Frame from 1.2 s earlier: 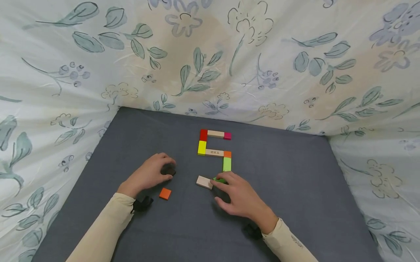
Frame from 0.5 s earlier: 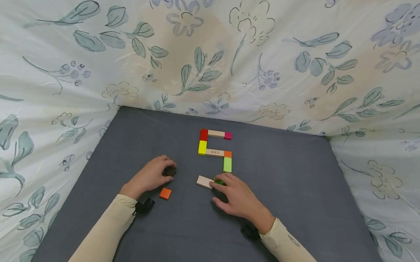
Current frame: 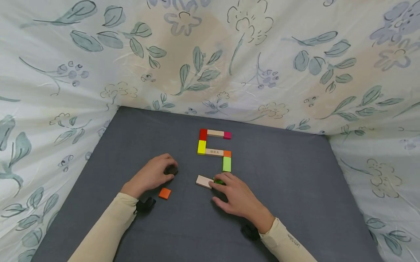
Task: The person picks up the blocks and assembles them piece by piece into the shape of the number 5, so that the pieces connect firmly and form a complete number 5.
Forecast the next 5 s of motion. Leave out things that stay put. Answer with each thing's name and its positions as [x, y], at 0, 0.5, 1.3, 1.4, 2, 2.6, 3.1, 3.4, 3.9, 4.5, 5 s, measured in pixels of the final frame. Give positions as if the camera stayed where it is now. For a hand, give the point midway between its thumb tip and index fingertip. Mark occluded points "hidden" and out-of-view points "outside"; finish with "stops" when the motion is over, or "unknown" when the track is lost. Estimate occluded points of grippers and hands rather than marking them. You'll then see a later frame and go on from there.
dark brown square block: [171, 170] [182, 169] [192, 175] stops
left hand: [177, 174] [187, 172] [197, 180] [197, 180] [200, 182] [200, 180] [200, 180] [200, 179] [200, 179] [189, 170] [170, 191]

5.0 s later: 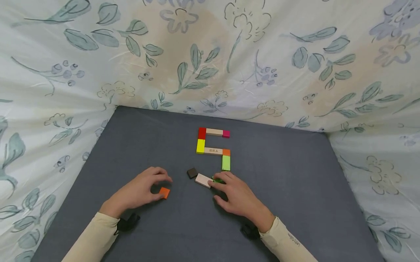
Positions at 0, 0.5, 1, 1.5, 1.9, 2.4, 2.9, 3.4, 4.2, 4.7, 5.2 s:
orange square block: [164, 193] [164, 193] [165, 190] [168, 185] [171, 177] [182, 164] [188, 163] stops
left hand: [169, 191] [168, 196] [169, 194] [170, 188] [173, 180] [184, 166] [191, 165] [192, 164] stops

